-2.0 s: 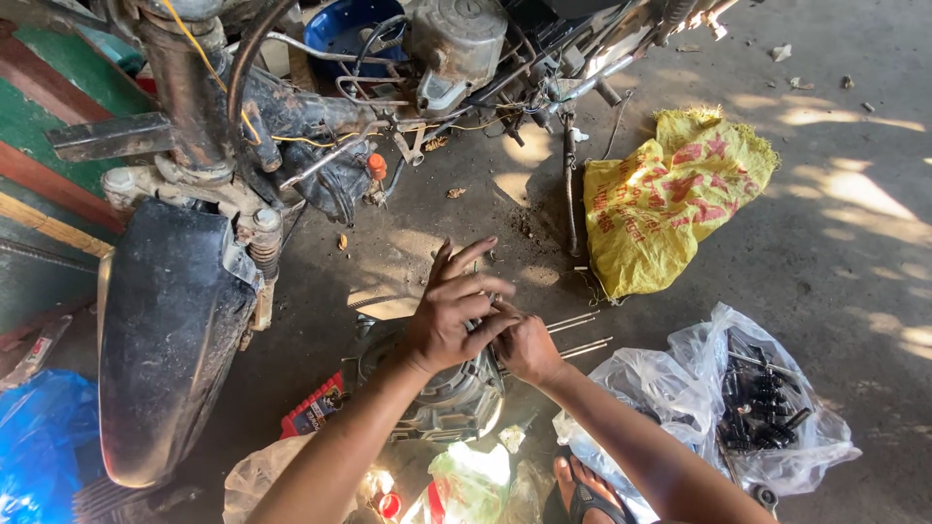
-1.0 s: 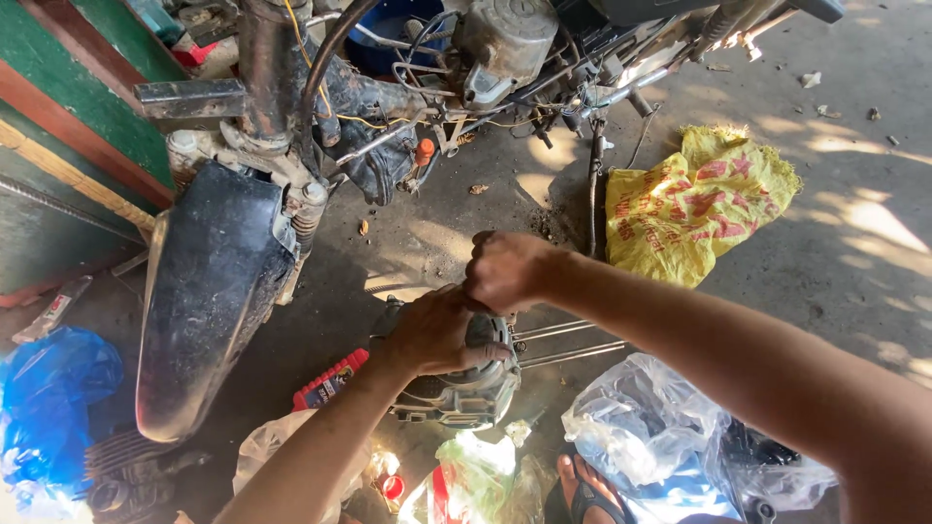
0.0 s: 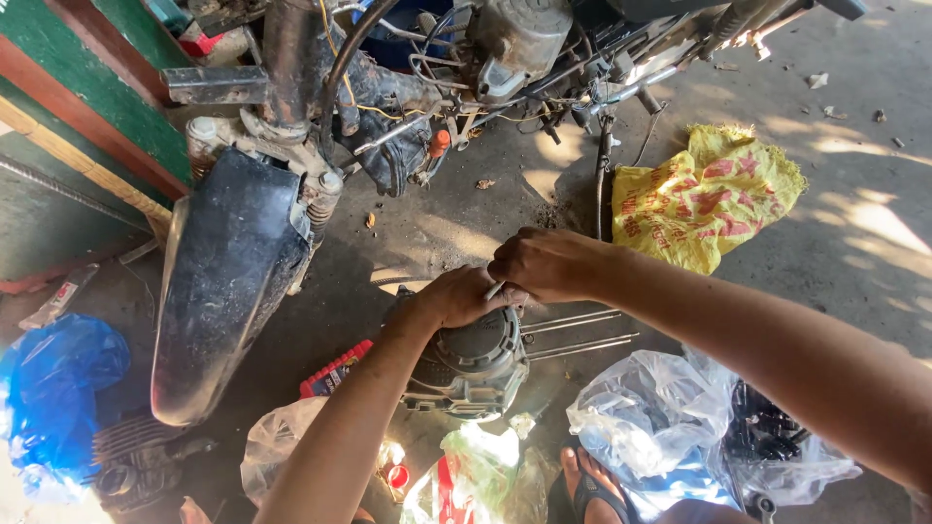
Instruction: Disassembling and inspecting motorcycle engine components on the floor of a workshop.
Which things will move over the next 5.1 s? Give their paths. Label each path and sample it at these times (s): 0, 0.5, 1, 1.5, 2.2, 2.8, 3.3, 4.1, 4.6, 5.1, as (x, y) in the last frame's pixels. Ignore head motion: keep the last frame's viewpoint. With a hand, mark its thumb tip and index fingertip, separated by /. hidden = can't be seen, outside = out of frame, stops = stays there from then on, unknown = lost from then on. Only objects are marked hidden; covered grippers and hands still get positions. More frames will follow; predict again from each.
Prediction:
metal T-handle socket wrench: (495, 288) (506, 279) (495, 289) (490, 265) hidden hidden (493, 270) (490, 276) (469, 269) (449, 274)
left hand: (523, 296)/(511, 310) (521, 291)/(512, 293) (509, 303)/(522, 298) (499, 289)/(485, 293) (512, 303)/(516, 297) (521, 294)/(498, 287) (504, 287)/(491, 284) (500, 284)/(484, 288) (460, 279)/(475, 265) (473, 284)/(463, 273)
right hand: (511, 284)/(509, 271) (522, 276)/(515, 270) (519, 286)/(513, 283) (493, 259)/(502, 255) (517, 277)/(497, 276) (482, 291)/(515, 285) (480, 279)/(518, 273) (500, 280)/(503, 269) (482, 253)/(474, 243) (454, 252)/(450, 248)

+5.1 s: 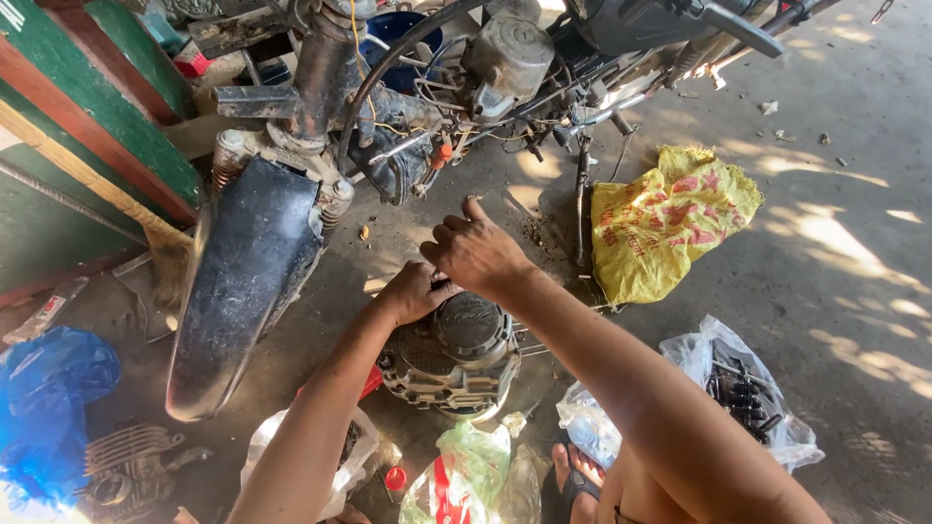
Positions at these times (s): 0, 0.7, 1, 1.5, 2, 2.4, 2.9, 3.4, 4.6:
metal T-handle socket wrench: (440, 278) (437, 251) (449, 244) (459, 245) (468, 245) (462, 248) (453, 240) (455, 238) (480, 244)
left hand: (462, 288)/(452, 278) (454, 279)/(457, 264) (452, 280)/(457, 276) (453, 279)/(451, 281) (453, 281)/(446, 280) (452, 282)/(453, 279) (454, 280)/(447, 277) (450, 278)/(448, 226) (437, 221)/(469, 243)
right hand: (445, 256)/(441, 252) (451, 216)/(438, 252) (451, 263)/(447, 254) (450, 263)/(449, 257) (443, 262)/(464, 256) (445, 262)/(456, 256) (452, 261)/(455, 252) (451, 256)/(456, 248) (473, 280)/(476, 275)

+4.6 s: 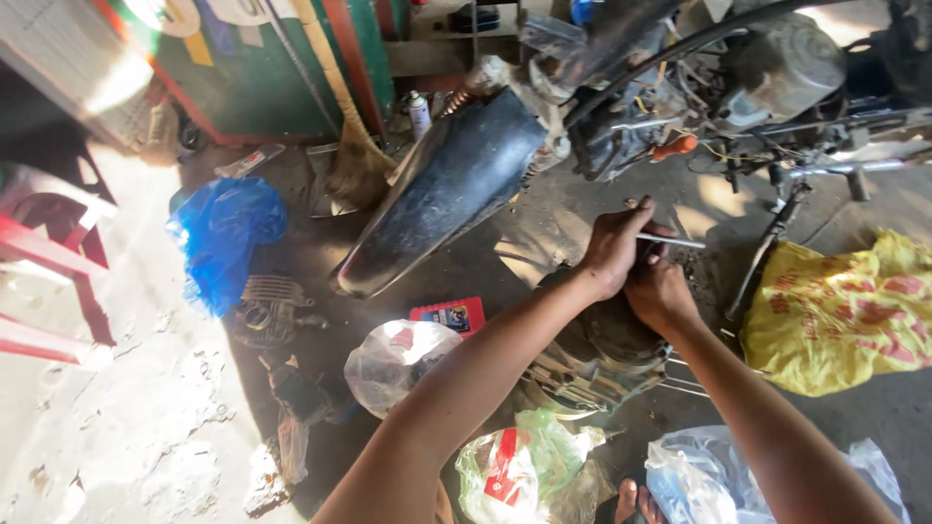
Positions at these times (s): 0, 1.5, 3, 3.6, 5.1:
metal T-handle socket wrench: (667, 242) (699, 240) (634, 265) (629, 265) (581, 238)
left hand: (648, 202)/(669, 235) (662, 281)/(640, 266) (639, 280)/(619, 281) (645, 276)/(615, 277) (590, 264)/(567, 262)
right hand: (633, 275)/(635, 271) (667, 280)/(652, 269) (626, 250)/(659, 258) (619, 244)/(642, 248) (584, 230)/(583, 220)

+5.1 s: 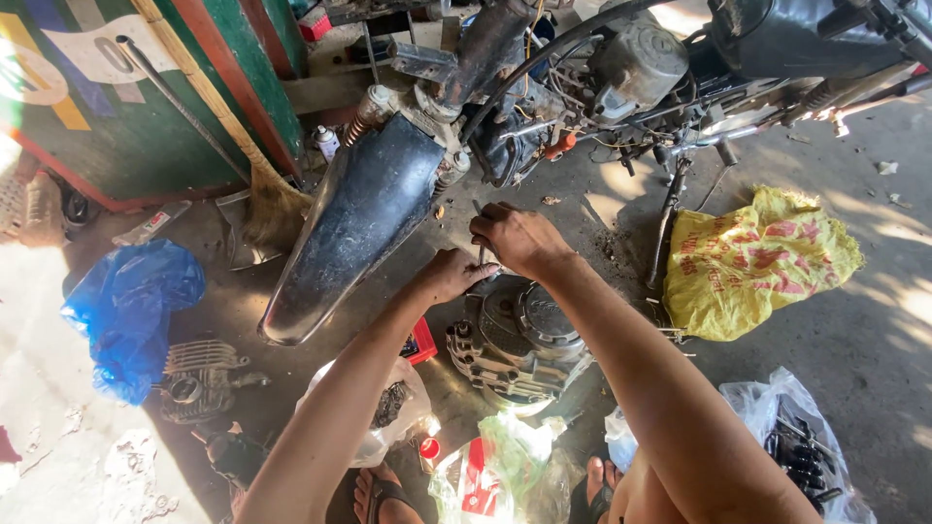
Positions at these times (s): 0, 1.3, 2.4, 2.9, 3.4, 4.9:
metal T-handle socket wrench: (482, 247) (456, 276) (451, 264) (452, 264) (467, 277) (467, 282)
left hand: (496, 270)/(478, 272) (478, 295)/(471, 285) (484, 277)/(477, 287) (483, 274)/(476, 276) (485, 270)/(474, 282) (480, 283)/(464, 290)
right hand: (480, 240)/(478, 232) (449, 242)/(463, 244) (444, 257)/(473, 260) (472, 257)/(478, 254) (482, 259)/(486, 256) (461, 261)/(468, 258)

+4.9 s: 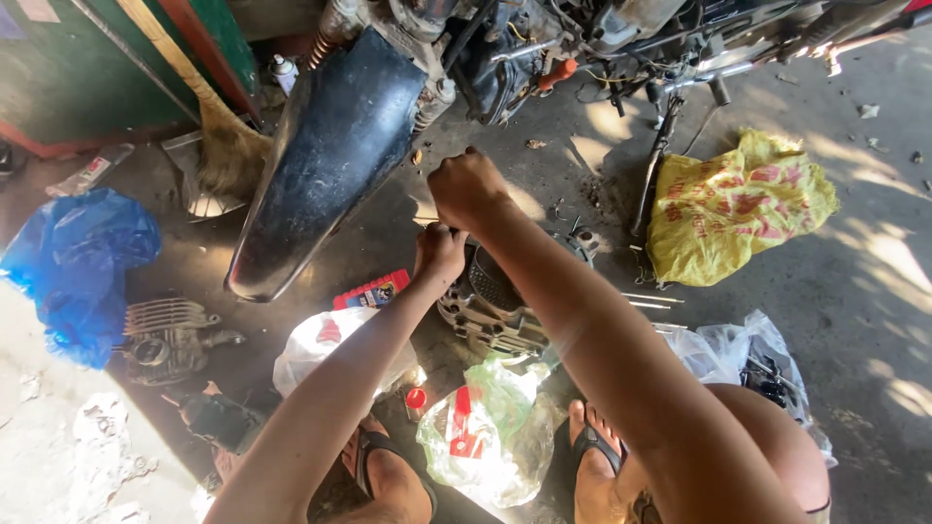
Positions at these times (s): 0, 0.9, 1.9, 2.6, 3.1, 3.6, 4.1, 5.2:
metal T-handle socket wrench: (453, 226) (433, 235) (426, 255) (409, 251) (425, 248) (431, 250) hidden hidden
left hand: (466, 226)/(449, 235) (455, 243)/(440, 255) (444, 258)/(437, 263) (466, 287)/(458, 248) (433, 253)/(434, 256) (430, 256)/(440, 234) (519, 218)/(514, 187) (501, 187)/(496, 189)
right hand: (447, 203)/(454, 199) (450, 221)/(454, 220) (456, 235)/(462, 231) (420, 239)/(427, 238) (442, 226)/(452, 230) (466, 251)/(478, 244) (444, 278)/(450, 268) (471, 214)/(470, 205)

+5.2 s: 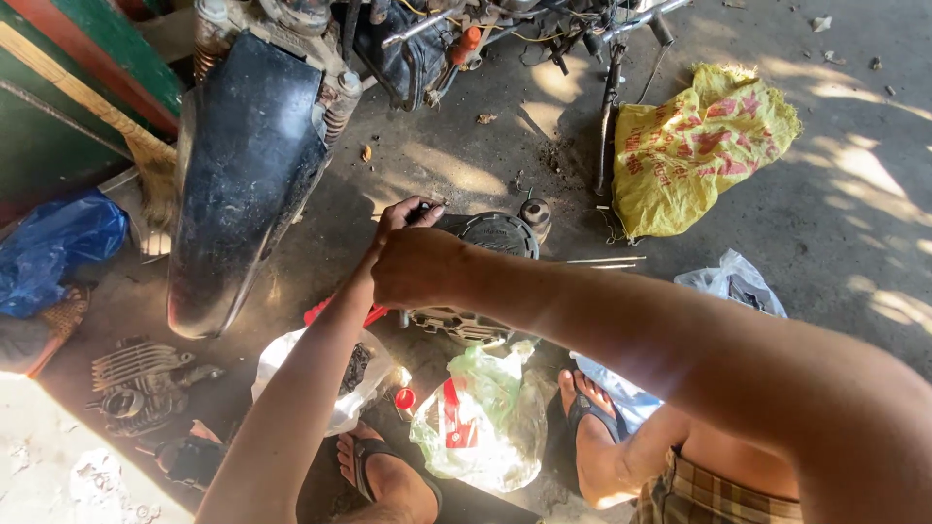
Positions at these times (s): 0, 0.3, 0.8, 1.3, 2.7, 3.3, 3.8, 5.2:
metal T-handle socket wrench: hidden (330, 298) hidden hidden (413, 287) hidden hidden hidden
left hand: (440, 212)/(437, 213) (439, 214)/(440, 214) (443, 237)/(440, 199) (441, 211)/(434, 210) (441, 202)/(437, 206) (434, 203)/(432, 206) stops
right hand: (401, 255)/(400, 245) (414, 244)/(417, 210) (399, 302)/(398, 291) (394, 299)/(395, 293) (424, 306)/(438, 308) (493, 278)/(502, 281) (490, 278)/(487, 283) (502, 286)/(525, 284)

